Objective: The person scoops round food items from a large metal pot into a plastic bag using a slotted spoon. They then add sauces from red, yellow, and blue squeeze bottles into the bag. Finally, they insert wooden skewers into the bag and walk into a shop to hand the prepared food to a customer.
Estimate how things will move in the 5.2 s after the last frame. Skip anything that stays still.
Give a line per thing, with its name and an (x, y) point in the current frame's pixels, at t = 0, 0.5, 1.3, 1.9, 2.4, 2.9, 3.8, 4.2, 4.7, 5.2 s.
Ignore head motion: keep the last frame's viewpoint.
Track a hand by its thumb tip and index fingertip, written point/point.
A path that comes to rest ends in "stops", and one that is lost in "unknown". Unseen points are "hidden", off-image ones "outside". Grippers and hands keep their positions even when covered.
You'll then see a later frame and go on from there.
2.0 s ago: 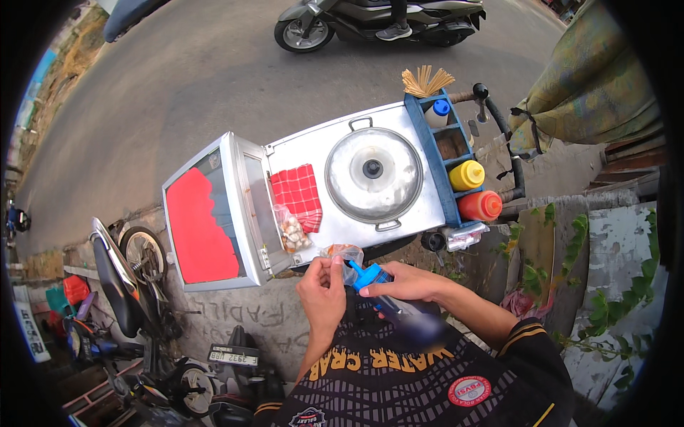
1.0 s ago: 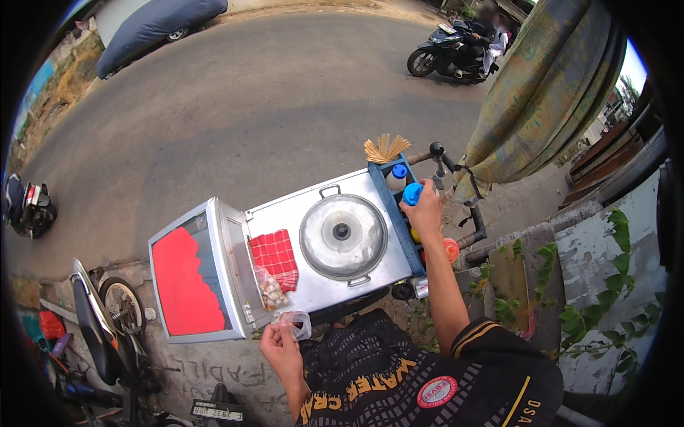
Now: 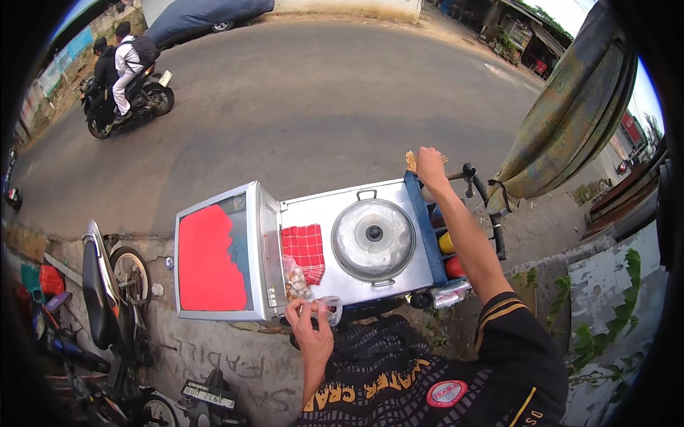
clear plastic bag of food balls: (329, 311) (346, 303) (310, 347) (254, 402) (196, 415) (138, 394) outside hidden hidden hidden
clear plastic bag of food balls: (296, 281) (296, 281) (291, 279) (304, 288) (186, 385) (109, 362) hidden hidden hidden hidden
thin wooden skewers: (427, 158) (382, 221) (303, 343) (244, 401) (189, 413) (137, 397) outside hidden hidden hidden
left hand: (323, 306)/(322, 311) (335, 284)/(334, 297) (298, 339)/(303, 346) (231, 403)/(247, 402) (181, 415)/(194, 415) (134, 401)/(142, 399) outside unknown
right hand: (421, 157)/(421, 159) (402, 211)/(402, 210) (296, 261)/(299, 251) (312, 280)/(317, 283) (198, 366)/(202, 365) (116, 349)/(117, 349) unknown

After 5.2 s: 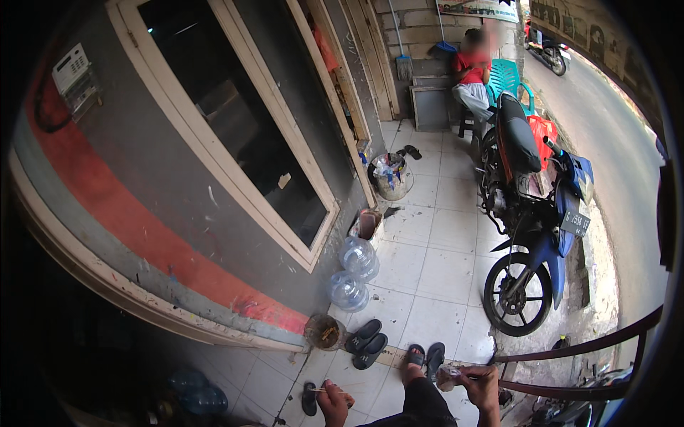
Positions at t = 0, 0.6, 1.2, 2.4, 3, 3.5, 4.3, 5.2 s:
clear plastic bag of food balls: (348, 401) (393, 187) hidden hidden (331, 73) (290, 82) (247, 110) (212, 162)
clear plastic bag of food balls: (448, 377) (455, 182) (447, 103) (388, 63) (346, 71) (299, 84) (246, 113) (197, 159)
thin wooden skewers: (330, 392) hidden hidden (370, 69) (326, 78) (290, 87) (249, 114) (200, 151)
left hand: (328, 379)/(340, 392) (377, 181)/(388, 194) (393, 104)/(400, 110) (365, 69)/(370, 71) (325, 80)/(331, 80) (287, 88)/(291, 88) (246, 114)/(248, 115) (200, 148)/(200, 153)
right hand: (462, 376)/(461, 373) (467, 179)/(466, 177) (452, 101)/(451, 101) (391, 61)/(389, 61) (347, 68)/(347, 68) (298, 82)/(298, 83) (242, 111)/(242, 113) (195, 158)/(195, 159)

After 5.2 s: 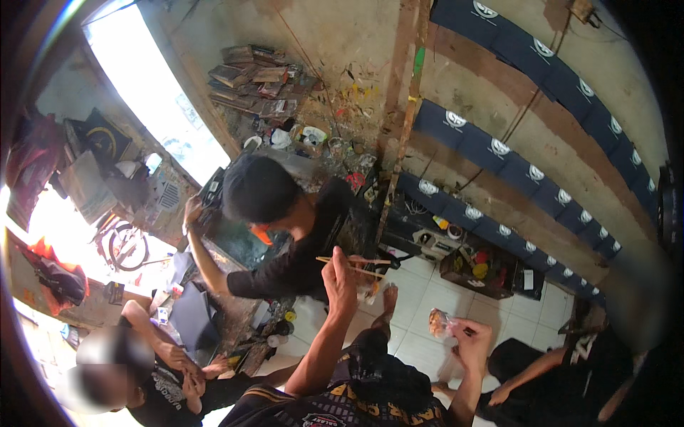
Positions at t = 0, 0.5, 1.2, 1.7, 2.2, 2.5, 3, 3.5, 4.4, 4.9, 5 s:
clear plastic bag of food balls: (325, 248) (361, 161) (331, 166) (327, 155) (320, 155) stops
clear plastic bag of food balls: (440, 322) (462, 250) (465, 228) (464, 232) (455, 230) stops
thin wooden skewers: (355, 265) (339, 162) (316, 168) (312, 157) (309, 156) (305, 158) (297, 144) stops
left hand: (333, 250)/(359, 265) (326, 159)/(342, 167) (304, 168)/(313, 169) (304, 154)/(314, 157) (302, 149)/(306, 157) (295, 155)/(302, 160) (292, 142)/(296, 149) (297, 137)/(299, 144) (295, 141)/(296, 146) (302, 144)/(301, 148) (303, 143)/(302, 147)
right hand: (453, 327)/(452, 323) (477, 253)/(477, 250) (480, 226)/(480, 225) (481, 232)/(480, 231) (475, 231)/(473, 228) stops

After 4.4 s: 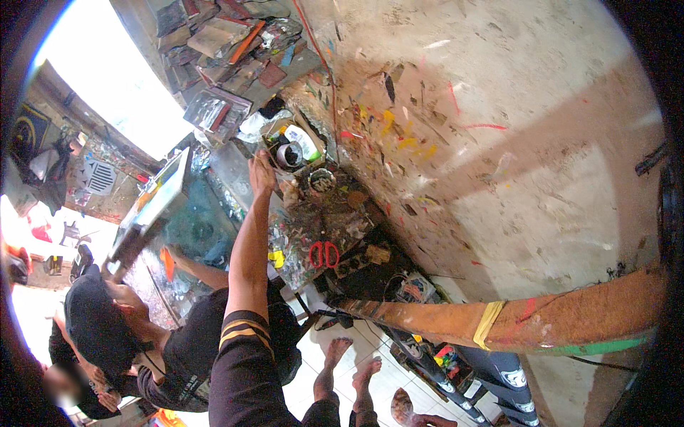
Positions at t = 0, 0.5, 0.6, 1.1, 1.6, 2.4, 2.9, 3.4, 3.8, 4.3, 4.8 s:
clear plastic bag of food balls: (402, 407) (401, 405) (402, 405) (402, 406) (401, 404) (408, 406) outside outside outside outside outside
thin wooden skewers: (268, 152) (269, 151) (269, 153) (270, 156) (269, 163) (276, 186) outside outside outside outside outside
left hand: (262, 151)/(265, 154) (273, 157)/(274, 158) (274, 156)/(274, 157) (276, 158)/(274, 158) (276, 158)/(273, 160) (275, 187)/(283, 189) outside outside outside outside outside
right hand: (419, 423)/(420, 416) (418, 422)/(420, 415) (419, 422)/(421, 416) (419, 421)/(421, 415) (420, 422)/(420, 415) (425, 418)/(427, 411) outside/(401, 422) outside outside outside outside

